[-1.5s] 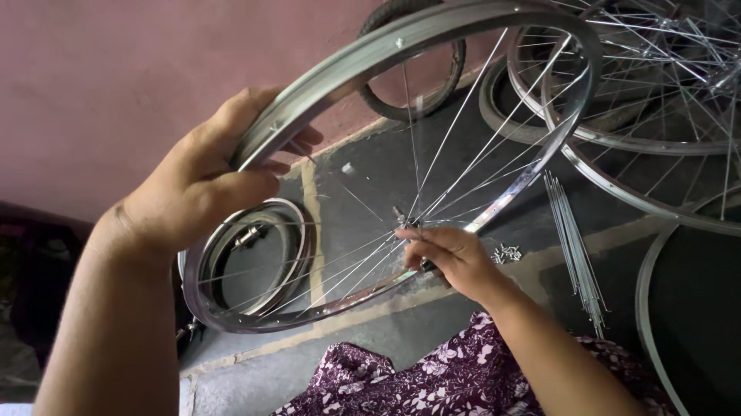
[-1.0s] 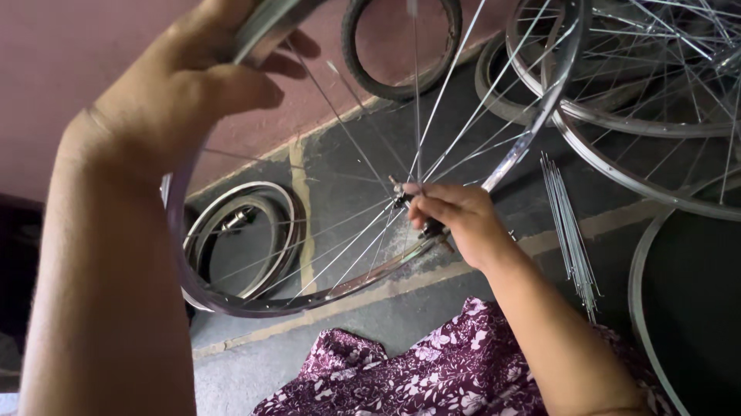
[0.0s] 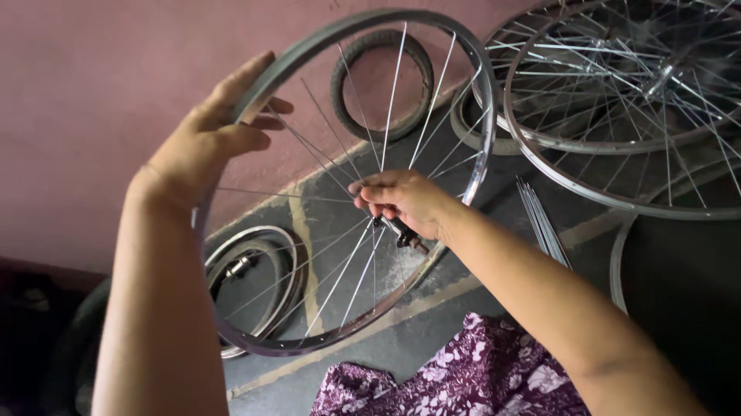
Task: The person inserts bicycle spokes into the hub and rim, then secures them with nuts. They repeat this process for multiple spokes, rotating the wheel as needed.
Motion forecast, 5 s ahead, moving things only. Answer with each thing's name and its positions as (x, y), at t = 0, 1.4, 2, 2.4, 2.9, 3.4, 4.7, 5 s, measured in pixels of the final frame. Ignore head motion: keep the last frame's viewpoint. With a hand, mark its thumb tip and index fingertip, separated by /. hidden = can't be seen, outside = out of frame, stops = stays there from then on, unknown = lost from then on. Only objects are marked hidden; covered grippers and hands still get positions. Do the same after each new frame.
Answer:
partly laced silver bicycle wheel with black hub: (353, 188) (351, 190) (347, 191) (355, 198) (342, 223) (362, 239) (375, 244) (378, 248)
left hand: (257, 145)/(269, 59) (243, 105)/(272, 102) (225, 99)/(257, 114) (238, 100)/(235, 162) (241, 158)/(251, 199) (288, 221)/(313, 229) (383, 320)/(382, 289) (380, 343)/(368, 294)
right hand: (366, 195)/(357, 192) (358, 205)/(367, 193) (357, 206)/(366, 193) (382, 210)/(374, 202) (379, 216)/(370, 211) (392, 227)/(386, 222) (406, 245)/(401, 241) (413, 246)/(409, 243)

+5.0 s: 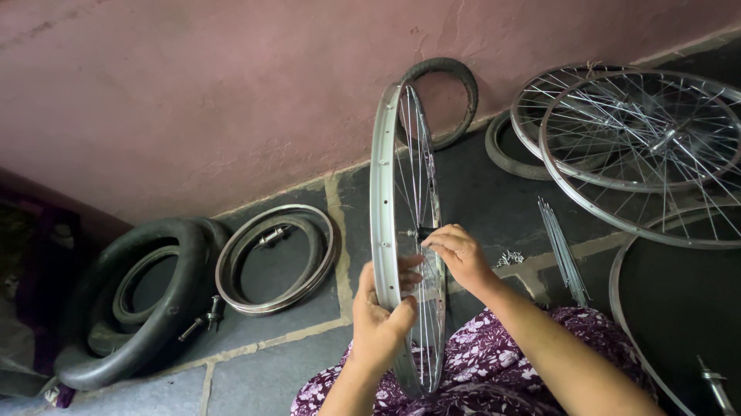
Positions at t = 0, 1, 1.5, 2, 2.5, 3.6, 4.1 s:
partly laced silver bicycle wheel with black hub: (409, 238) (367, 242) (354, 242) (371, 235) (406, 235) (418, 236) (415, 239)
small silver spoke nut: hidden hidden (506, 280) (505, 294) hidden hidden (489, 307)
left hand: (408, 304)/(404, 265) (380, 344)/(366, 327) (369, 360)/(355, 338) (393, 297)/(384, 276) (435, 331)/(456, 308) (453, 307)/(461, 301) (457, 296)/(462, 294)
right hand: (430, 247)/(427, 243) (523, 279)/(521, 269) (501, 284)/(501, 280) (514, 291)/(505, 291) (463, 415)/(461, 407) (495, 406)/(499, 401) (496, 317)/(491, 301)

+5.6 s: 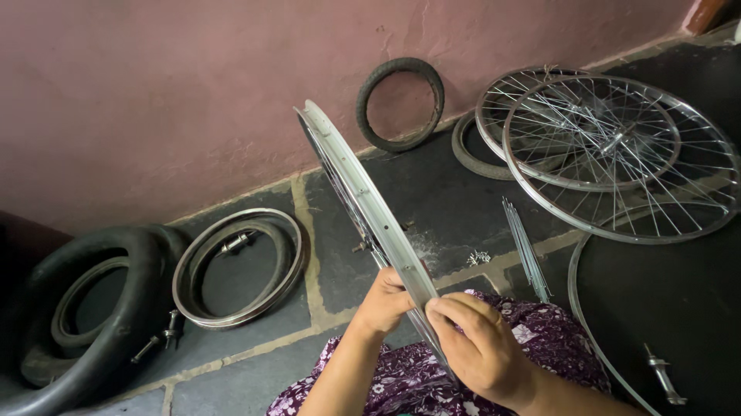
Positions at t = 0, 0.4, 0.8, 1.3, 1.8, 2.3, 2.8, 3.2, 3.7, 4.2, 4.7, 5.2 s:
partly laced silver bicycle wheel with black hub: (377, 240) (377, 239) (375, 242) (374, 239) (373, 240) (370, 240) (334, 251) (330, 253) (324, 255) (324, 245) (309, 249) (304, 245)
thin steel spoke: hidden hidden hidden hidden hidden hidden hidden hidden (506, 253) (508, 251) (508, 248) (431, 263)
left hand: (425, 300)/(429, 293) (420, 303)/(429, 288) (421, 301)/(428, 296) (416, 303)/(422, 296) (416, 309)/(422, 300) (413, 305)/(425, 299) (335, 343)/(311, 293) (338, 391)/(310, 348) (340, 405)/(301, 365) (312, 348)/(264, 308) (259, 379)/(231, 322) (240, 378)/(220, 319)
right hand: (428, 323)/(428, 306) (440, 327)/(430, 308) (449, 345)/(453, 312) (448, 353)/(454, 313) (445, 355)/(449, 316) (441, 354)/(442, 314) (409, 321)/(399, 301) (523, 281)/(539, 275) (533, 278)/(538, 280) (534, 278)/(543, 279) (559, 278)/(560, 278) (511, 276)/(501, 272)

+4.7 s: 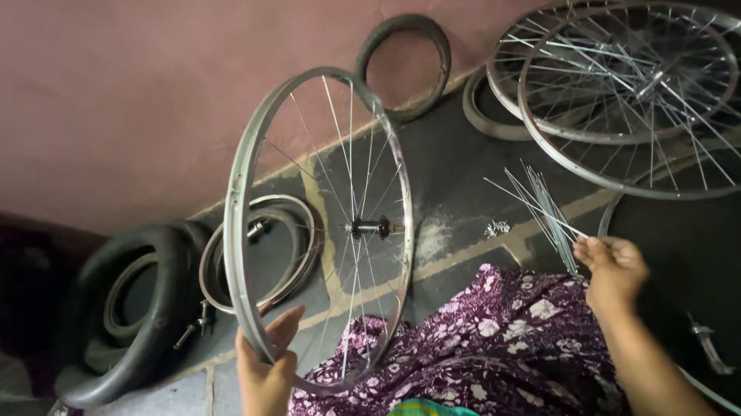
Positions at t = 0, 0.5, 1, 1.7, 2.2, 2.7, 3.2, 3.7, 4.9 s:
partly laced silver bicycle wheel with black hub: (324, 230) (320, 227) (314, 227) (318, 228) (325, 227) (346, 225) (328, 242) (324, 246) (331, 238)
thin steel spoke: (535, 209) (452, 233) (447, 230) (439, 228) (376, 218) (334, 221) (318, 231) (297, 227) (308, 235)
left hand: (290, 359)/(257, 307) (273, 358)/(247, 305) (268, 360)/(242, 308) (272, 360)/(248, 309) (292, 360)/(268, 312) (365, 351)/(327, 323) (288, 226)/(290, 217) (253, 228)/(260, 224) (272, 248)/(278, 225)
right hand: (594, 237)/(595, 236) (538, 239)/(528, 236) (532, 237)/(521, 235) (517, 233)/(507, 234) (445, 213)/(436, 216) (377, 217)/(395, 181) (362, 227)/(384, 185) (359, 231)/(367, 210) (370, 221)/(369, 217)

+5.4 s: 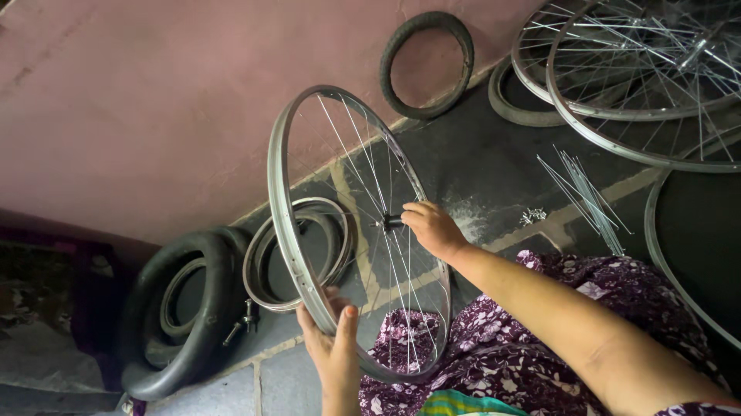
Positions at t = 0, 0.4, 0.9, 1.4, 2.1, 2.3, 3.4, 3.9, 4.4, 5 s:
partly laced silver bicycle wheel with black hub: (362, 233) (366, 231) (354, 232) (333, 247) (344, 232) (364, 223) (408, 222) stops
small silver spoke nut: hidden hidden hidden (534, 240) (548, 256) (511, 309) hidden hidden (460, 251) (453, 252)
left hand: (352, 304)/(325, 288) (371, 328)/(365, 301) (357, 357)/(356, 329) (325, 374)/(322, 350) (339, 359)/(341, 339) (388, 318)/(385, 304) (459, 248)/(464, 246) (456, 256)/(462, 252) (458, 250)/(463, 241) (459, 249)/(467, 241)
right hand: (409, 222)/(404, 216) (413, 222)/(408, 220) (537, 219)/(535, 202) (535, 245)/(531, 238) (548, 240)/(547, 234) (518, 302)/(511, 301) (509, 366)/(510, 357) (526, 331)/(524, 327) (474, 260)/(461, 248) (464, 267)/(456, 249)

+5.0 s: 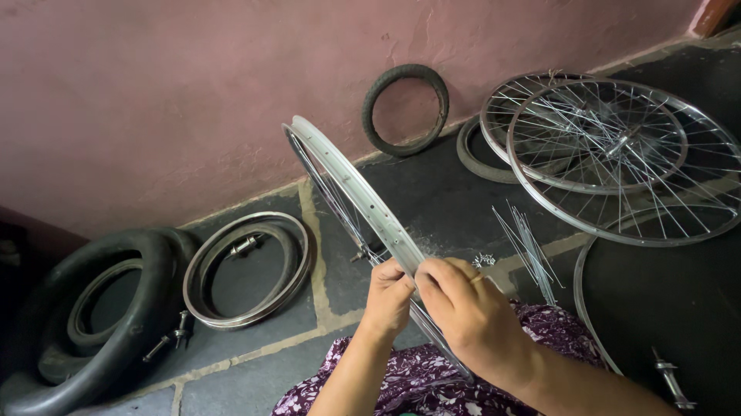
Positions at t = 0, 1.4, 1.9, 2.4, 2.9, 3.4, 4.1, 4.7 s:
small silver spoke nut: (418, 275) (422, 273) (423, 277) (417, 286) (412, 290) (408, 291) stops
left hand: (419, 276)/(426, 269) (419, 275)/(425, 270) (421, 275)/(429, 270) (412, 281)/(422, 275) (414, 288)/(420, 284) (406, 289)/(417, 290) (408, 290)/(413, 289) (403, 283)/(410, 274)
right hand: (426, 290)/(421, 272) (426, 286)/(425, 268) (427, 288)/(424, 270) (441, 310)/(427, 284) (458, 352)/(464, 319) (457, 353)/(456, 323) (457, 353)/(455, 323) (451, 364)/(450, 324)

